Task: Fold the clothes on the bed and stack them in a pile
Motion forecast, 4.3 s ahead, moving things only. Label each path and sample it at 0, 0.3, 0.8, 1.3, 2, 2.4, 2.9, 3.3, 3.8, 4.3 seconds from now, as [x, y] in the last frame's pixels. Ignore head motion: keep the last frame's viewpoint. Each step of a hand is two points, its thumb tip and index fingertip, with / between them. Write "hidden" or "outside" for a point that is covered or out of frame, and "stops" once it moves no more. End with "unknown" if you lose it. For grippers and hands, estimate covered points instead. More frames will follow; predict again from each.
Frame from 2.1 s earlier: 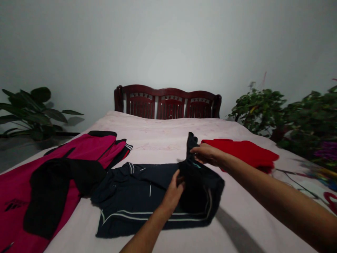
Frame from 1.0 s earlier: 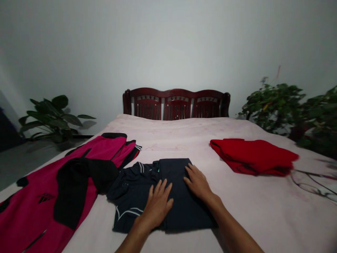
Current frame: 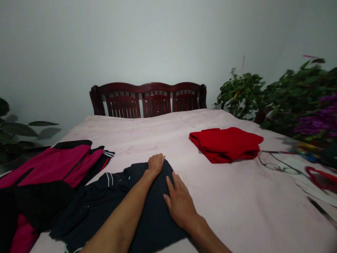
navy jacket with white trim: [132, 211] [134, 210] [139, 208] stops
left hand: [164, 156]/[162, 159] [164, 162]/[162, 154] [155, 194]/[151, 178] [146, 206]/[146, 189] stops
right hand: [166, 195]/[167, 177] [166, 194]/[168, 177] [171, 187]/[173, 173] [174, 184]/[174, 174] stops

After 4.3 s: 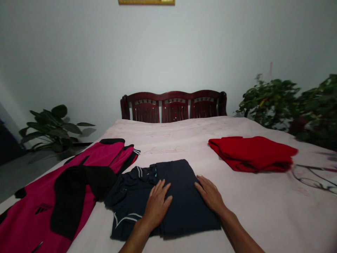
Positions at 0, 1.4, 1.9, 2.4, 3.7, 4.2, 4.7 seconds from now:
navy jacket with white trim: [164, 199] [174, 195] [184, 193] [153, 198] [156, 207] [157, 202] [158, 204]
left hand: [170, 195]/[170, 184] [180, 190]/[178, 179] [194, 191]/[190, 179] [136, 168]/[147, 169] [131, 183]/[133, 174] [135, 201]/[137, 182] [136, 177]/[130, 170]
right hand: [196, 183]/[195, 177] [204, 178]/[199, 177] unknown

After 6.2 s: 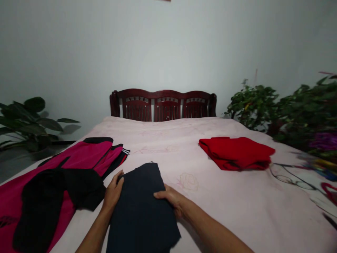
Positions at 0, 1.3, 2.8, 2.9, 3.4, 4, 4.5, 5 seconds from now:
navy jacket with white trim: [142, 209] [246, 147] stops
left hand: [123, 177]/[123, 170] [129, 181]/[131, 177] [133, 210]/[135, 195] stops
right hand: [156, 198]/[151, 187] [230, 162]/[235, 160] [182, 193]/[181, 184] unknown

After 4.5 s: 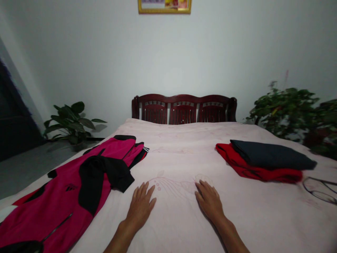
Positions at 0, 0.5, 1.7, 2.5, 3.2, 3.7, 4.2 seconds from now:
magenta and black jacket: [82, 187] [82, 187] [82, 187] [115, 192] [135, 194] [150, 182] [182, 188]
left hand: [153, 198]/[154, 187] [153, 198]/[154, 187] [124, 177]/[119, 165] [170, 185]/[169, 173] [105, 162]/[89, 160] [114, 148]/[115, 142] [178, 186]/[191, 179]

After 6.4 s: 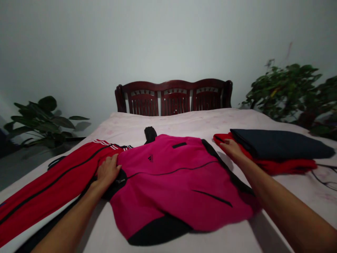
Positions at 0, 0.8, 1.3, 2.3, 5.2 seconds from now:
magenta and black jacket: [176, 183] [166, 182] [166, 182] [173, 193] [165, 192]
left hand: [121, 162]/[118, 154] [125, 211]/[135, 214] [121, 181]/[126, 180] [119, 212]/[129, 202] unknown
right hand: [221, 143]/[220, 140] [222, 167]/[212, 161] [218, 185]/[205, 172] outside [263, 197]/[275, 202]

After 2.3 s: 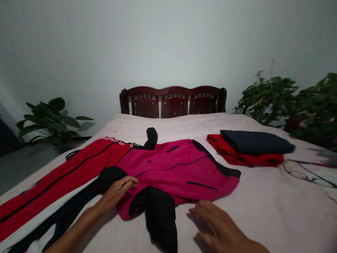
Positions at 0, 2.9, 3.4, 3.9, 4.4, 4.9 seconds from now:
magenta and black jacket: [171, 174] [165, 176] [167, 182] [166, 183] [166, 183] [167, 175]
right hand: [204, 232]/[192, 214] [235, 176]/[243, 179] [240, 183]/[236, 176] [213, 177]/[204, 168] [228, 191]/[222, 188] [221, 178]/[219, 176]

